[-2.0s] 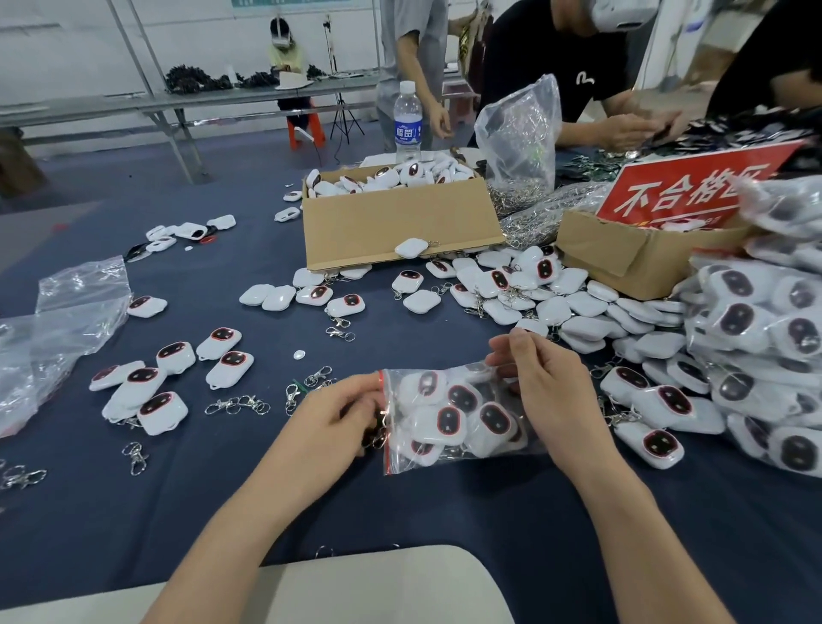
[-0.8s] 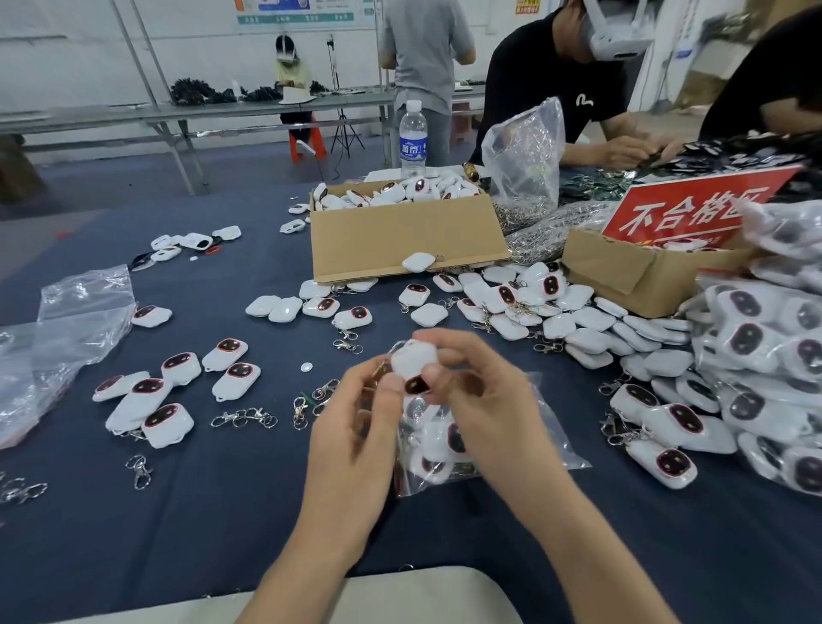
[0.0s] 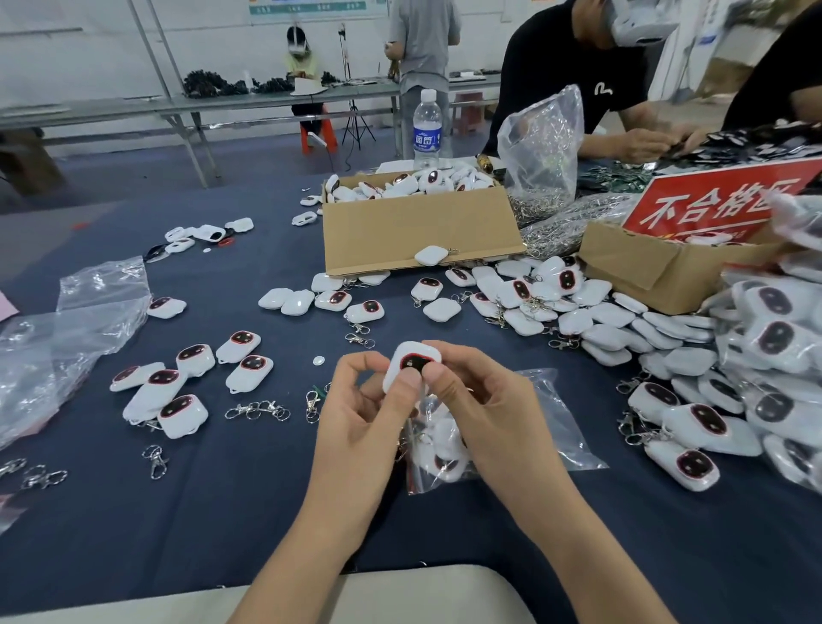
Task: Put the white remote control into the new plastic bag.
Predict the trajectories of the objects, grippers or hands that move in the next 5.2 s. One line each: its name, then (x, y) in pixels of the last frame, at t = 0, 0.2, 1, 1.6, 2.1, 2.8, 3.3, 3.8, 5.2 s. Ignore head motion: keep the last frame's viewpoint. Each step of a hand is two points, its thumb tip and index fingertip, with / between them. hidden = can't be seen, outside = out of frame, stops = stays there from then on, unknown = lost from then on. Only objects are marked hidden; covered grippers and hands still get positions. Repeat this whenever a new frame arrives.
white remote control with keychain: (411, 365) (415, 374) (412, 377) (419, 377) (420, 377) (383, 362) (330, 371) (332, 372) (361, 408)
left hand: (414, 371)/(401, 370) (407, 369)/(423, 359) (406, 367)/(422, 358) (416, 377)/(430, 359) (426, 390)/(428, 358) (388, 367)/(401, 346) (331, 387)/(343, 361) (332, 389)/(344, 362) (353, 402)/(371, 394)
right hand: (424, 365)/(420, 346) (425, 367)/(412, 352) (424, 366)/(406, 350) (432, 365)/(410, 364) (435, 365)/(411, 361) (485, 338)/(469, 315) (580, 342)/(565, 314) (595, 346)/(583, 314) (591, 345)/(579, 314)

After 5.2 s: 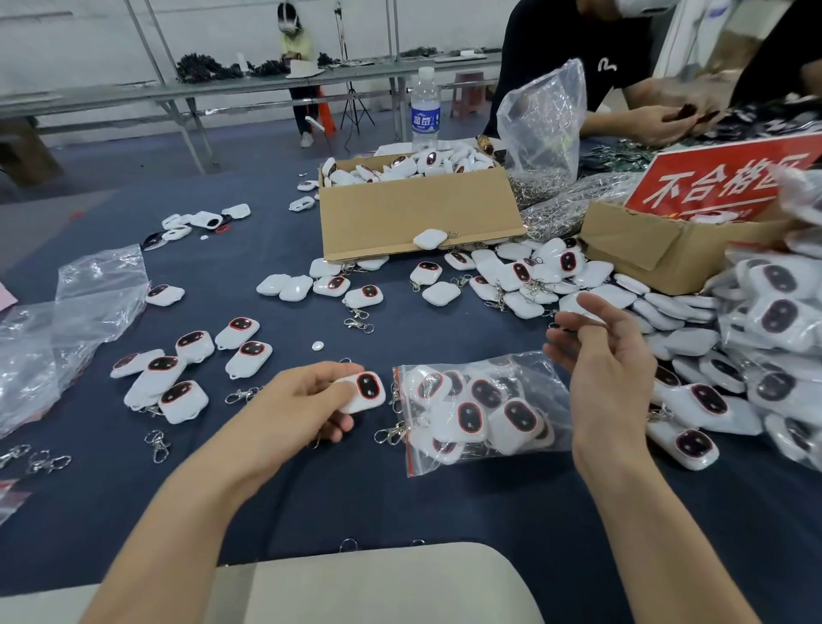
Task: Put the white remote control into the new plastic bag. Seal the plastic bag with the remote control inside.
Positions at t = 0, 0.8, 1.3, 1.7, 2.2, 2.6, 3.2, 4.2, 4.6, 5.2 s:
clear zip bag full of white remotes: (482, 412) (482, 412) (471, 406) (476, 403) (509, 443) (483, 446) (472, 433) (446, 424) (434, 396) (427, 404)
white remote control with keychain: (360, 391) (386, 411) hidden hidden hidden hidden hidden hidden hidden hidden
left hand: (352, 386)/(370, 378) (370, 400)/(385, 395) (412, 389)/(427, 390) (429, 381)/(441, 390) (433, 372)/(458, 378) (435, 335)/(461, 351) (404, 313)/(403, 259) (369, 330)/(393, 358) (405, 360)/(403, 334) (406, 363)/(412, 349)
right hand: (591, 326)/(580, 295) (580, 331)/(562, 302) (461, 371)/(445, 361) (465, 361)/(451, 347) (462, 354)/(479, 402) (473, 317)/(438, 369) (504, 331)/(476, 350) (517, 335)/(487, 348) (471, 332)/(453, 336) (436, 377)/(426, 353)

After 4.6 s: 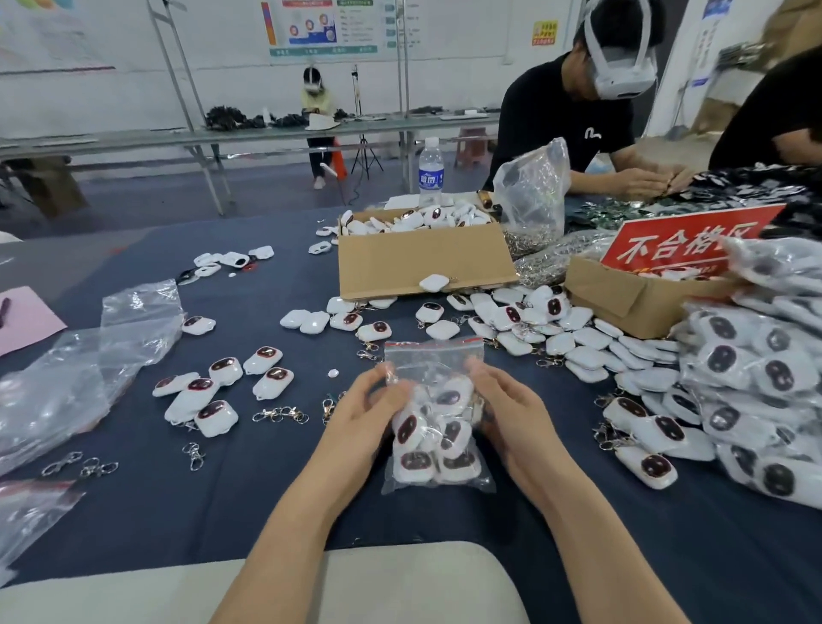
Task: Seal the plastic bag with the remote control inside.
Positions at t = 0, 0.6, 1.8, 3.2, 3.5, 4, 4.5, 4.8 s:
clear zip bag full of white remotes: (435, 418) (430, 425) (434, 436) stops
left hand: (411, 387)/(410, 365) (412, 389)/(417, 378) (400, 366)/(411, 363) (419, 369)/(433, 376) (420, 370)/(430, 373) (413, 370)/(424, 374) (394, 362)/(426, 371) (428, 360)/(435, 375)
right hand: (467, 365)/(453, 368) (437, 401)/(429, 381) (465, 353)/(458, 374) (431, 366)/(421, 385) (429, 366)/(419, 381) (432, 366)/(424, 386) (467, 359)/(441, 390) (443, 353)/(430, 380)

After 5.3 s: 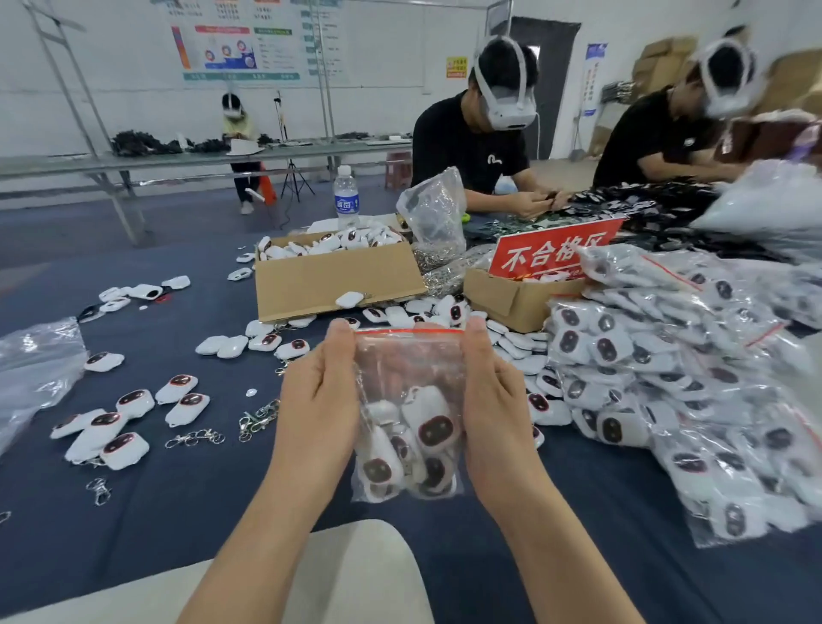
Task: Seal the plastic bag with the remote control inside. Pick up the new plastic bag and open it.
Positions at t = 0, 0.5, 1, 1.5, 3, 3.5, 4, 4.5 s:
clear zip bag full of white remotes: (408, 414) (629, 290) (629, 269) (629, 269) (629, 269) (629, 269) hidden hidden
clear zip bag with red seal strip: hidden hidden hidden hidden (368, 416) (422, 479) (439, 459) (427, 459)
left hand: (340, 314)/(361, 377) (482, 257)/(519, 270) (399, 319)/(433, 327) (101, 471)/(130, 470) (355, 391)/(367, 365) (349, 441)/(355, 461) (192, 409)/(178, 406) (279, 372)/(268, 362)
right hand: (477, 317)/(421, 366) (632, 290)/(610, 299) (449, 293)/(435, 293) (147, 450)/(119, 439) (367, 367)/(375, 367) (357, 401)/(379, 428) (362, 412)/(355, 412) (373, 376)/(356, 378)

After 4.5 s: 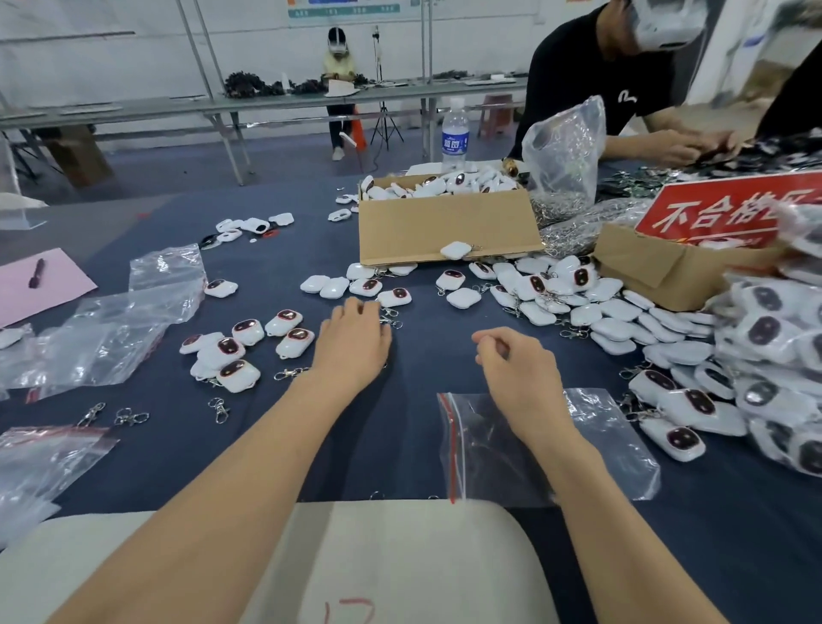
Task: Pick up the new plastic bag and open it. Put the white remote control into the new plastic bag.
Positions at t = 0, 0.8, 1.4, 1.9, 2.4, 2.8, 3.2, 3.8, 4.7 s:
clear zip bag with red seal strip: (552, 445) (552, 445) (552, 445) (552, 445) (552, 445) (552, 445) (552, 445) (552, 445) (584, 445)
white remote control with keychain: (394, 297) (425, 344) (432, 358) (439, 358) (438, 355) (438, 355) (430, 361) (417, 343) hidden
left hand: (383, 320)/(372, 308) (435, 350)/(429, 332) (425, 344)/(436, 346) (431, 347)/(444, 344) (439, 364)/(446, 338) (437, 365)/(444, 340) (433, 369)/(437, 357) (411, 345)/(431, 331) (493, 414)/(507, 422)
right hand: (490, 339)/(469, 339) (440, 338)/(426, 332) (445, 347)/(426, 331) (451, 344)/(430, 336) (451, 350)/(437, 335) (444, 355)/(434, 332) (436, 370)/(427, 335) (460, 344)/(446, 324) (482, 319)/(465, 342)

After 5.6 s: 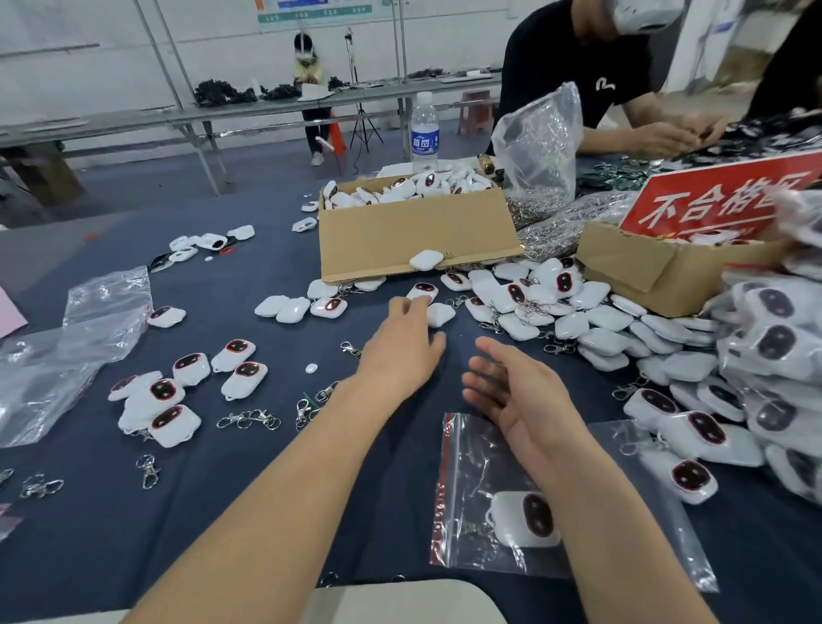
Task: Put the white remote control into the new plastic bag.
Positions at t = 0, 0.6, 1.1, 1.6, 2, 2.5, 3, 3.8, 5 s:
clear zip bag with red seal strip: (565, 499) (565, 499) (565, 499) (565, 499) (565, 499) (565, 499) (565, 499) (565, 499) (535, 498)
white remote control with keychain: (439, 314) (413, 366) (407, 375) (411, 374) (416, 380) (416, 378) (413, 376) (409, 364) (494, 457)
left hand: (439, 330)/(429, 301) (401, 337)/(426, 372) (402, 367)/(429, 366) (407, 369)/(433, 363) (411, 376)/(436, 362) (427, 390)/(435, 357) (423, 390)/(434, 364) (411, 381)/(414, 353) (458, 448)/(470, 440)
right hand: (477, 343)/(469, 344) (417, 363)/(414, 353) (423, 362)/(410, 382) (426, 359)/(413, 380) (424, 366)/(416, 378) (427, 364)/(417, 373) (420, 377)/(413, 374) (423, 377)/(416, 358) (449, 396)/(435, 382)

